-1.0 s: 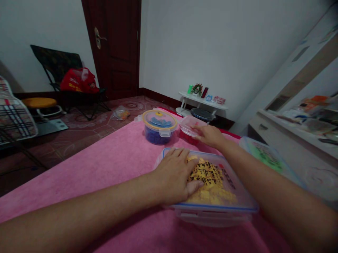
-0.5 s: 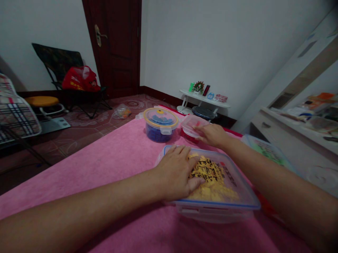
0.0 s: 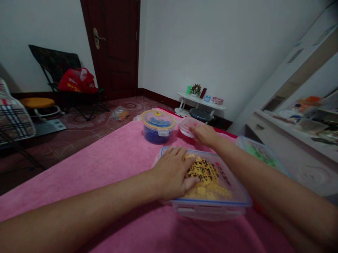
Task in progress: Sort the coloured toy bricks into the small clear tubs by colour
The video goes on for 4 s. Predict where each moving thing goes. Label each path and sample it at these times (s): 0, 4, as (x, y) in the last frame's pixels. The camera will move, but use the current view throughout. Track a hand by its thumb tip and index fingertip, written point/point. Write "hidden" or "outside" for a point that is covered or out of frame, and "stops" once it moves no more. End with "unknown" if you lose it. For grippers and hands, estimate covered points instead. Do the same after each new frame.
large blue-rimmed lid with black writing: (202, 175) (195, 176)
red-rimmed clear lid: (191, 126) (213, 137)
small clear rectangular tub: (188, 134) (211, 145)
bunch of red toy bricks: (188, 134) (211, 144)
left hand: (201, 182)/(197, 160) (199, 131)/(195, 127)
right hand: (195, 137)/(191, 130) (238, 139)/(241, 141)

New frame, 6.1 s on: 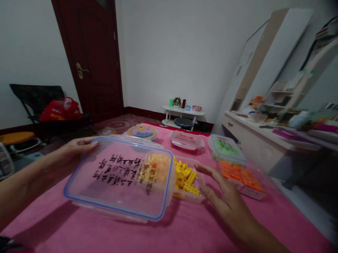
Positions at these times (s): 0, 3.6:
large blue-rimmed lid with black writing: (123, 176) (109, 166)
large clear rectangular tub: (177, 181) (200, 152)
left hand: (104, 143)/(110, 143) (163, 143)/(171, 140)
right hand: (201, 186)/(198, 167) (218, 162)/(229, 155)

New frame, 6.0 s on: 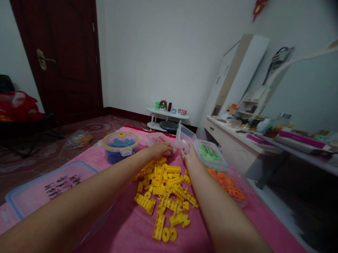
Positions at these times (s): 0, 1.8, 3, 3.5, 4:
shallow clear tub with white labels: (228, 188) (228, 191) (218, 186) (214, 173) (185, 162)
bunch of orange toy bricks: (226, 183) (226, 183) (226, 183) (220, 172) (183, 168)
thin transparent lid: (229, 180) (222, 178) (213, 162) (167, 196) (162, 201)

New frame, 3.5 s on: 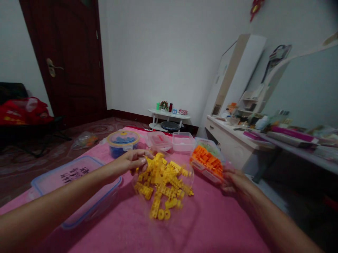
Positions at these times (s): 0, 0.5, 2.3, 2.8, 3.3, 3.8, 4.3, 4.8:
shallow clear tub with white labels: (208, 166) (180, 156) hidden hidden (233, 203) stops
bunch of orange toy bricks: (207, 162) (176, 159) (176, 169) stops
thin transparent lid: (164, 186) (160, 191) (122, 167) (77, 184) (81, 189) hidden hidden hidden
left hand: (150, 160)/(152, 159) (139, 175)/(142, 175) (100, 158)/(109, 157) (78, 161)/(82, 162) (80, 164)/(83, 162) (122, 163)/(130, 160) (146, 164)/(151, 154) (157, 153)/(157, 148)
right hand: (222, 179)/(219, 174) (195, 166)/(197, 152) unknown

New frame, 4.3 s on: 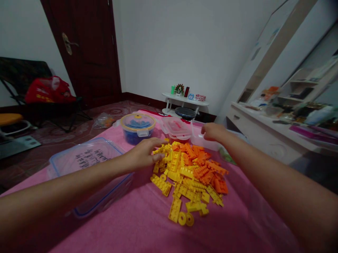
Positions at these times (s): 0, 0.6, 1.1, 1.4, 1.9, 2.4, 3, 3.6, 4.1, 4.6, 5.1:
red-rimmed clear lid: (177, 127) (175, 126) (193, 118) (171, 101) (81, 162) (79, 166) (76, 172) stops
small clear rectangular tub: (177, 136) (176, 135) (176, 133) (173, 134) (173, 134) (176, 133) (184, 125) (173, 181) (193, 176) (211, 173) (220, 168)
bunch of red toy bricks: (177, 135) (177, 135) (177, 135) (177, 135) (177, 135) (176, 131) (184, 121) (175, 179) (188, 171) (204, 173) (209, 174)
left hand: (164, 156)/(169, 144) (177, 143)/(176, 137) (171, 138)/(169, 133) (136, 128)/(139, 120) (64, 155)/(68, 156) unknown
right hand: (203, 137)/(202, 135) (180, 134)/(180, 130) (203, 120)/(202, 121) (193, 113)/(188, 114) (181, 126)/(179, 125) (185, 141)/(184, 138) (198, 136)/(197, 138) (214, 209)/(215, 214) (219, 193)/(210, 186) (238, 192)/(221, 181) (247, 183)/(232, 173)

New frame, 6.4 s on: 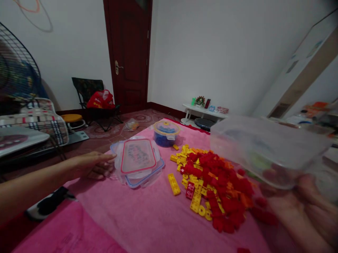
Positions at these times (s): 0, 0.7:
small clear rectangular tub: (264, 151) (199, 137)
left hand: (117, 153)/(113, 164) (118, 158)/(113, 176)
right hand: (292, 159)/(279, 157) (187, 141)/(191, 137)

